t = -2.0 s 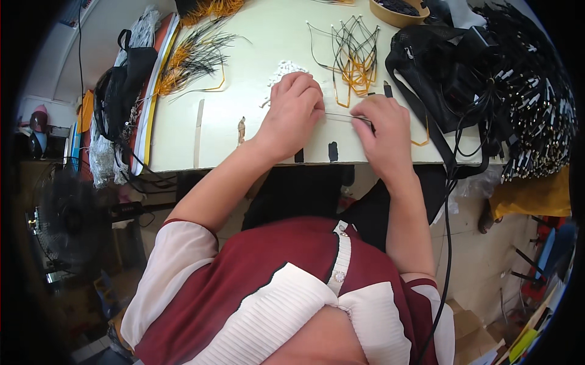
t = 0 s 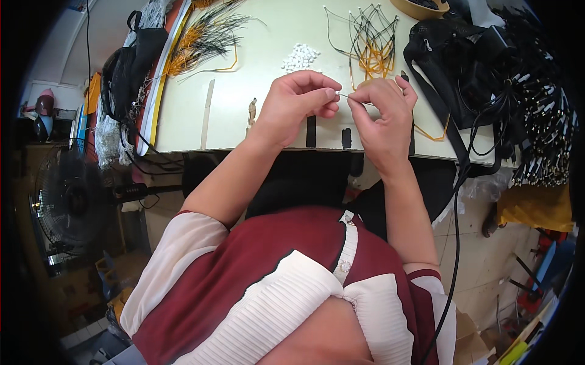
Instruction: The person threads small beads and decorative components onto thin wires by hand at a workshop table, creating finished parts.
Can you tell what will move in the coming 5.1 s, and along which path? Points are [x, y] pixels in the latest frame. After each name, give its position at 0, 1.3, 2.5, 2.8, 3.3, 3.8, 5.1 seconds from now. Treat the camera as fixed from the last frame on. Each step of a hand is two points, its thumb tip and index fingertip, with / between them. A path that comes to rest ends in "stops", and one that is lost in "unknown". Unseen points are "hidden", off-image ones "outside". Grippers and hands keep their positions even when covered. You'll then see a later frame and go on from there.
black and orange wire: [439, 140] [441, 123] [360, 106] [430, 131] [426, 123] [425, 126] [425, 131]
right hand: [354, 100]/[358, 101] [350, 106]/[352, 104] [374, 125]/[374, 117] [365, 110]/[369, 107] [362, 106]/[364, 107] [360, 104]/[363, 103] [351, 102]/[354, 106]

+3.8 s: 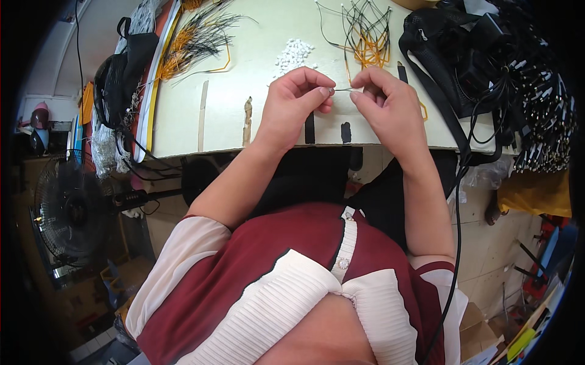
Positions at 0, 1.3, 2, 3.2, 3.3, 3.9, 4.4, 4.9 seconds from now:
black and orange wire: [425, 117] [425, 121] [427, 122] [383, 64] hidden hidden hidden hidden
black and orange wire: [227, 68] [227, 68] [227, 68] [227, 68] [226, 60] [263, 60] [420, 101] [420, 107]
small white bead: [332, 90] [331, 90] [336, 94] [391, 8] hidden hidden hidden hidden
left hand: [327, 88]/[331, 85] [327, 89]/[330, 84] [331, 92]/[334, 88] [222, 68]/[220, 59] [224, 69]/[224, 62] [249, 75]/[245, 66] [256, 85]/[259, 79] [305, 106]/[305, 96]
right hand: [358, 97]/[361, 96] [348, 96]/[352, 99] [346, 96]/[350, 98] [387, 27]/[392, 23] [384, 29]/[389, 23] [272, 49]/[283, 55] [437, 95]/[437, 97] [330, 99]/[330, 94]

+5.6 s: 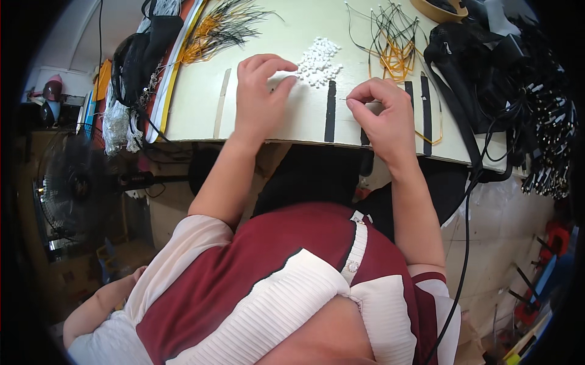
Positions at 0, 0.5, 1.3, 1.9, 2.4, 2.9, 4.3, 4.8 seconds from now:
left hand: [290, 79]/[293, 72] [311, 84]/[314, 82] [347, 105]/[347, 97] [337, 92]/[338, 84] [336, 95]/[338, 88] [336, 97]/[339, 89] [339, 99]/[340, 93] [337, 99]/[336, 94]
right hand: [353, 102]/[356, 100] [352, 100]/[356, 99] [367, 91]/[369, 90] [361, 99]/[363, 97] [359, 100]/[362, 99] [358, 102]/[361, 101] [356, 103]/[359, 103] [353, 107]/[357, 101]

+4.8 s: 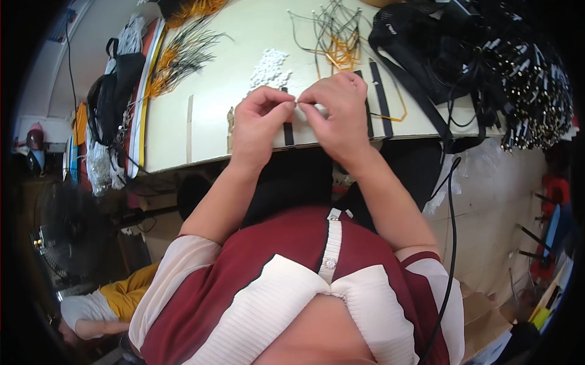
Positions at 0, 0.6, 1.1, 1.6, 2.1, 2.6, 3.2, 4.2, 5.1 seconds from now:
black and orange wire: [402, 120] [397, 137] [403, 152] [406, 158] [402, 155] [400, 165] [386, 180] [311, 117] [310, 129]
left hand: [291, 104]/[290, 99] [293, 107]/[293, 101] [299, 109]/[302, 100] [333, 88]/[337, 61] [336, 90]/[340, 88] [320, 100]/[324, 96] [315, 102]/[318, 98] [288, 102]/[292, 96] [289, 102]/[292, 98]
right hand: [306, 107]/[308, 101] [390, 69]/[392, 67] [408, 104]/[411, 104] [402, 109]/[406, 110] [398, 113]/[401, 106] [384, 83]/[392, 74] [445, 126]/[448, 123] [315, 110]/[319, 108] [314, 110]/[317, 111]

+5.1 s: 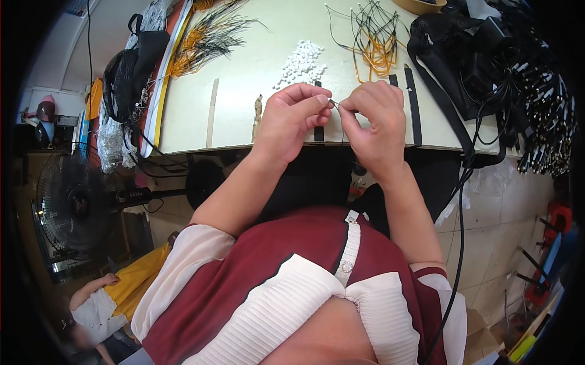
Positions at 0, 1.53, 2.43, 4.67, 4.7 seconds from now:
black and orange wire: [342, 128] [390, 56] hidden hidden hidden
black and orange wire: hidden hidden [282, 44] [422, 143] [422, 144]
left hand: [323, 97]/[326, 94] [221, 22]/[216, 22] [266, 43]/[266, 45] [291, 94]/[297, 87] [291, 94]/[299, 87]
right hand: [348, 108]/[352, 110] [399, 38]/[401, 36] [295, 46]/[299, 53] [335, 104]/[336, 101] [334, 101]/[335, 98]

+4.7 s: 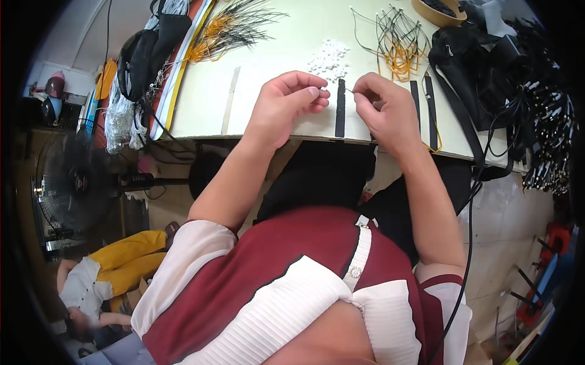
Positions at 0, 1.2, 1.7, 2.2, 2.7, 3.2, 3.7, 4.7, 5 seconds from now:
black and orange wire: [438, 149] [438, 147] [439, 148] [440, 149] [442, 150] [423, 149] [408, 180] [406, 188] [389, 169]
small white bead: [323, 89] [337, 91] [340, 93] [341, 95] [347, 97] hidden hidden [354, 105] [356, 106]
left hand: [315, 89]/[322, 82] [332, 91]/[336, 86] [336, 91]/[340, 87] [337, 94]/[339, 90] [342, 95]/[343, 92] [339, 97]/[339, 96] [370, 100]/[380, 95] [349, 102]/[356, 99] [349, 104]/[357, 99]
right hand: [357, 100]/[357, 96] [357, 97]/[360, 98] [358, 96]/[361, 98] [357, 98]/[359, 100] [357, 102]/[361, 101] [436, 129]/[442, 129] [419, 154]/[425, 152] [380, 111]/[383, 111] [370, 111]/[373, 114]

